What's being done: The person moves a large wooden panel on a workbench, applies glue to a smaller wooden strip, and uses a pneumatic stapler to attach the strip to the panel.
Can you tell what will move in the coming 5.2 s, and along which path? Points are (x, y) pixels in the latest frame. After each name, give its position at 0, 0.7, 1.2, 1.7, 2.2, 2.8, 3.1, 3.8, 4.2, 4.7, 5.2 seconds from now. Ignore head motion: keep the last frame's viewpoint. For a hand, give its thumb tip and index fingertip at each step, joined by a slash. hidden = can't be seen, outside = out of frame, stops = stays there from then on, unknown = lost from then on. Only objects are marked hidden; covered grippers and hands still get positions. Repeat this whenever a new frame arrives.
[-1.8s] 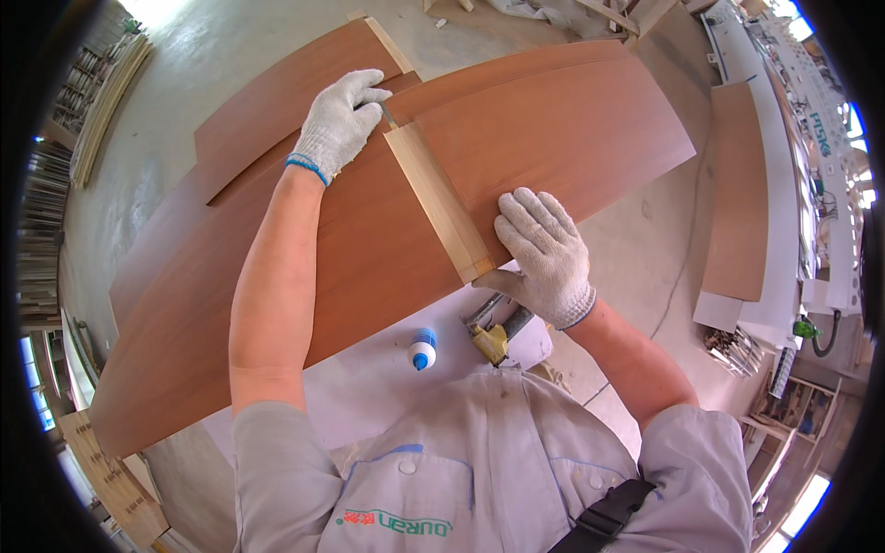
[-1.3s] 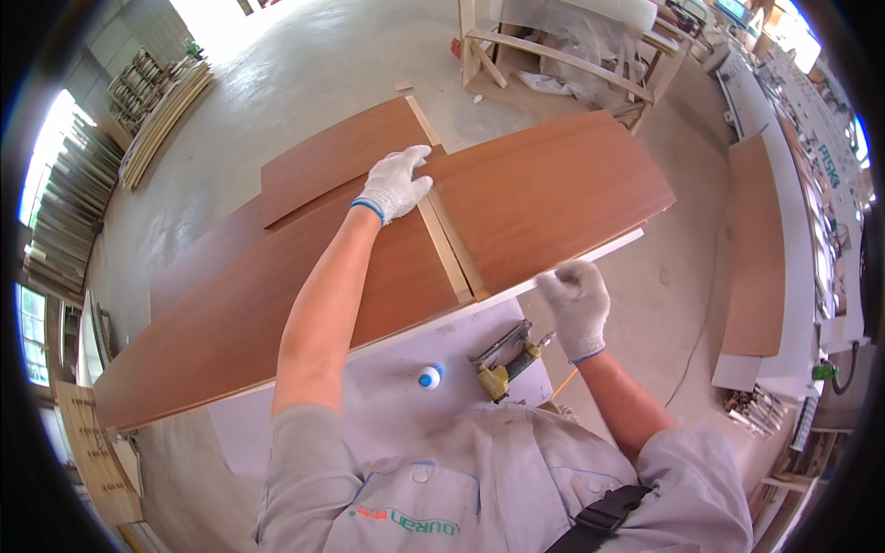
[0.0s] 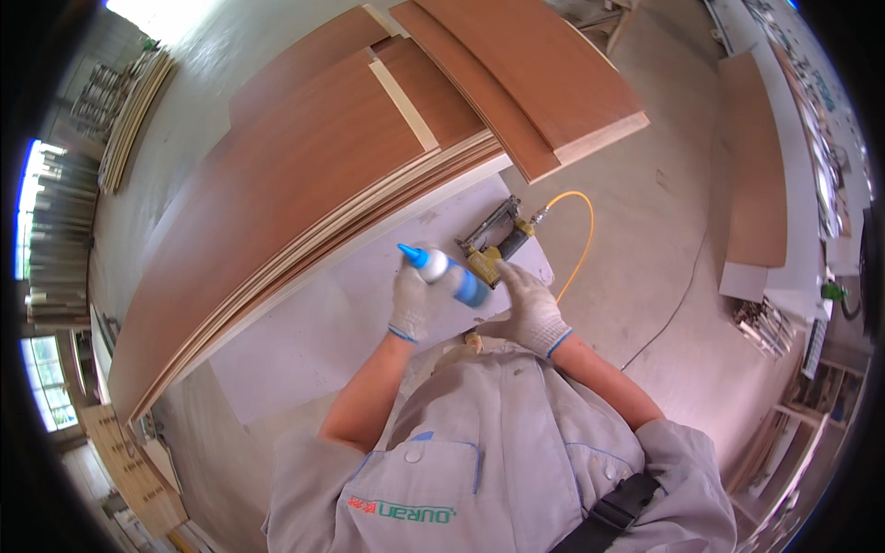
short brown wooden panel: (532, 76) (532, 76) (532, 76) (532, 76) (532, 76) (532, 76) (532, 76) (517, 74) (533, 101) (720, 249) (471, 327)
blue and white glue bottle: (451, 278) (481, 298) (616, 311) (586, 330) (570, 309) (586, 290) (573, 326) (667, 281) (705, 187) (827, 167) (663, 267)
left hand: (454, 269)/(434, 251) (429, 257)/(442, 260) (453, 261)/(454, 277) (562, 332)/(573, 315) (536, 279)/(531, 279) (537, 255)/(549, 245) (542, 291)/(549, 284) (502, 190)/(513, 137) (546, 192)/(561, 174) (722, 378)/(773, 347) (414, 456)/(380, 426)
right hand: (484, 324)/(500, 267) (493, 336)/(512, 301) (609, 348)/(621, 318) (569, 357)/(575, 305) (569, 344)/(573, 292) (576, 325)/(593, 281) (575, 378)/(558, 329) (657, 322)/(671, 298) (697, 212)/(688, 190) (808, 224)/(785, 143) (643, 341)/(643, 271)

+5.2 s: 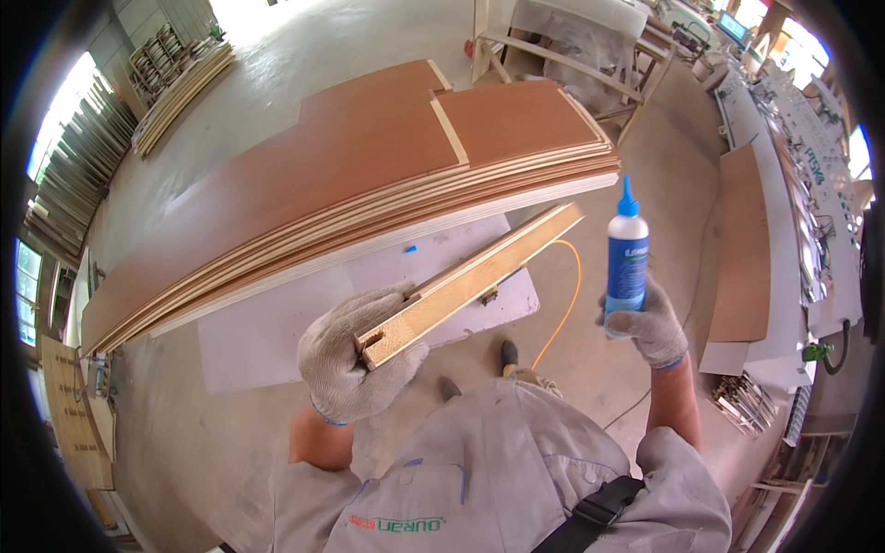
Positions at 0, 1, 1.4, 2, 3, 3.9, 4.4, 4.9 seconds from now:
short brown wooden panel: (473, 279) (369, 323) (369, 354) (371, 347) (383, 321) (376, 328) (347, 363) (359, 360)
blue and white glue bottle: (626, 267) (446, 210) (372, 266) (357, 270) (537, 142) (431, 220) (316, 308) (282, 311)
left hand: (413, 345)/(398, 296) (382, 354)/(349, 343) (397, 356)/(359, 344) (391, 360)/(356, 350) (383, 371)/(348, 360) (383, 363)/(349, 348) (383, 354)/(347, 342) (385, 354)/(350, 341)
right hand: (611, 320)/(611, 273) (472, 213)/(443, 113) (350, 299)/(357, 205) (344, 306)/(340, 217) (530, 140)/(532, 104) (400, 259)/(418, 176) (312, 367)/(299, 264) (273, 348)/(270, 294)

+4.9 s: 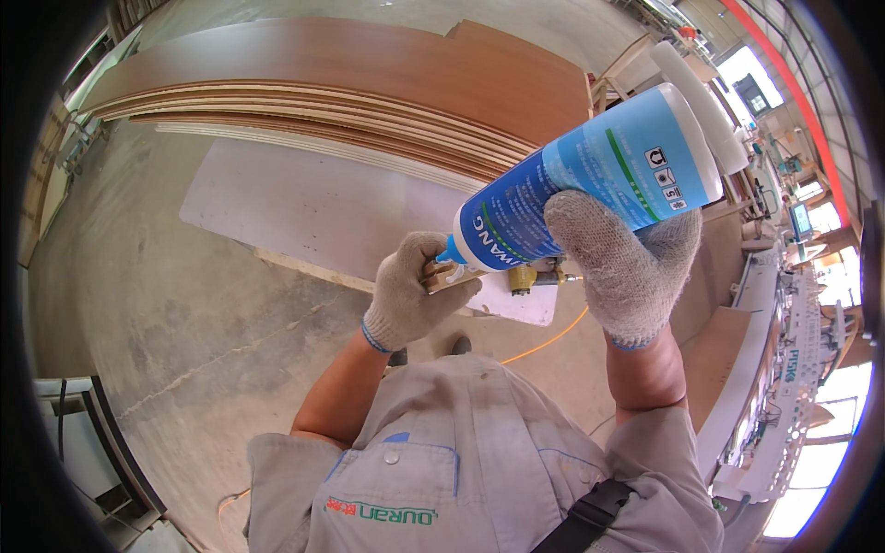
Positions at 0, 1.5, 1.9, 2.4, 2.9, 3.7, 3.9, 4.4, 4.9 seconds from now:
short brown wooden panel: (456, 275) (507, 257) (514, 253) (443, 264) (429, 303) (398, 317) (400, 309) (444, 227) (669, 267)
blue and white glue bottle: (584, 182) (688, 217) (723, 237) (667, 190) (620, 113) (569, 77) (596, 72) stops
left hand: (470, 284)/(450, 251) (458, 290)/(432, 260) (451, 290)/(428, 261) (369, 272)/(358, 272) (354, 354)/(331, 306) (296, 348)/(305, 319) (326, 329)/(322, 309) (337, 238)/(316, 207) (659, 169)/(654, 190)
right hand: (545, 207)/(568, 156) (693, 215)/(699, 202) (747, 233)/(743, 223) (665, 187)/(666, 174) (619, 113)/(621, 112) (572, 77)/(563, 64) (593, 79)/(591, 66) (514, 260)/(512, 233) (601, 327)/(574, 325)

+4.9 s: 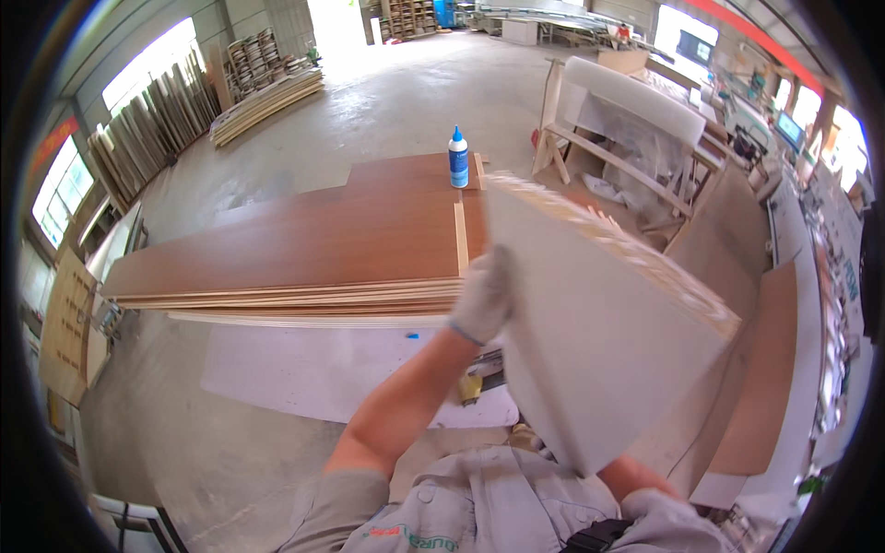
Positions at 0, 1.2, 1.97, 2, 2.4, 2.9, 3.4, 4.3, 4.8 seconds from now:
short brown wooden panel: (602, 325) (552, 252) (555, 253) (554, 253) (563, 271) (565, 276) (567, 277) (539, 246) (536, 244)
left hand: (499, 244)/(518, 263) (550, 288)/(558, 309) (553, 293)/(559, 311) (553, 293)/(559, 312) (474, 305)/(458, 267) (461, 306)/(461, 273) (461, 306)/(462, 276) stops
right hand: (565, 411)/(539, 418) (639, 239)/(644, 236) (633, 233)/(638, 228) (632, 234)/(638, 228) (632, 235)/(640, 229) (635, 233)/(642, 230) (636, 233)/(644, 230) (467, 207)/(463, 205) (466, 207)/(462, 205)

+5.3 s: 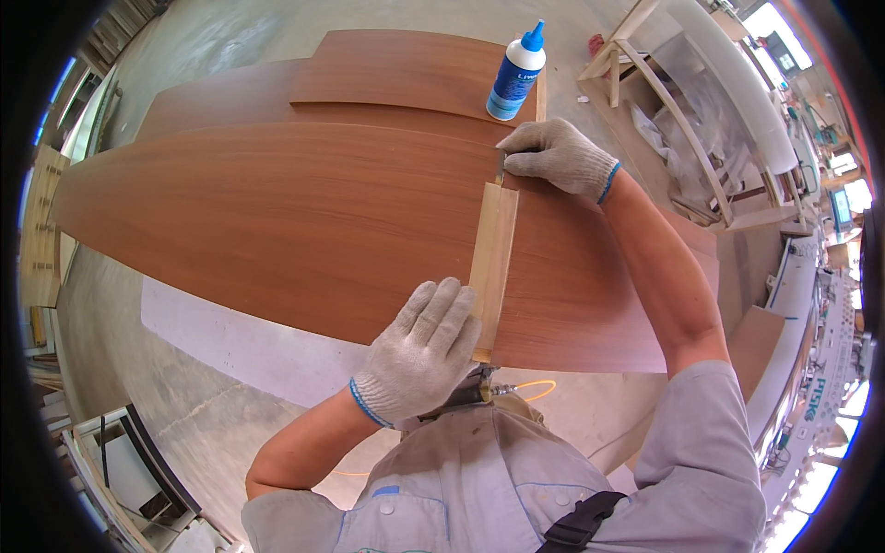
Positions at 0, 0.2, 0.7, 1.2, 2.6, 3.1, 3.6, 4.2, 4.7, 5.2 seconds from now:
short brown wooden panel: (595, 276) (595, 276) (592, 274) (586, 274) (595, 271) (584, 288) (599, 283) (602, 283) (600, 283) (630, 297)
left hand: (464, 354)/(469, 323) (464, 354)/(470, 323) (465, 350)/(470, 322) (460, 350)/(466, 312) (476, 316)/(479, 278) (490, 174)/(490, 149) (495, 158)/(496, 132) (503, 159)/(502, 136) (502, 161)/(501, 136) (508, 244)/(547, 183)
right hand: (510, 164)/(504, 155) (509, 164)/(501, 155) (507, 161)/(503, 151) (502, 155)/(501, 142) (696, 310)/(708, 299) (695, 315)/(711, 302) (471, 358)/(521, 316) (476, 350)/(523, 317) (474, 351)/(521, 318) (453, 350)/(508, 302)

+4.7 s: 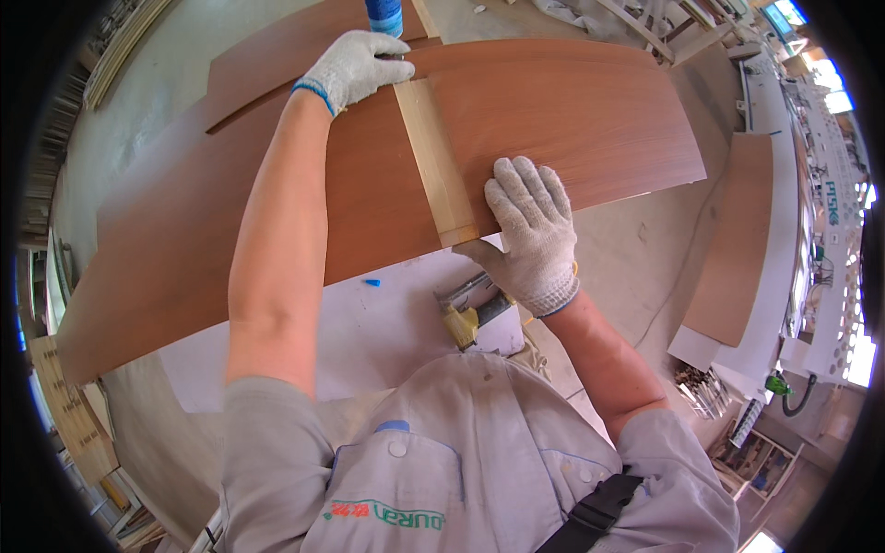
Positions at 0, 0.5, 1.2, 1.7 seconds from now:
short brown wooden panel: (556, 127) (586, 120) (560, 130) (560, 130)
yellow pneumatic stapler: (473, 311) (473, 311) (480, 304) (528, 336)
left hand: (409, 70)/(401, 54) (450, 133)/(459, 66) (452, 117)/(472, 102) (455, 112)/(484, 104)
right hand: (469, 245)/(494, 188) (449, 255)/(474, 181) (479, 317)/(473, 293) (506, 365)/(516, 349)

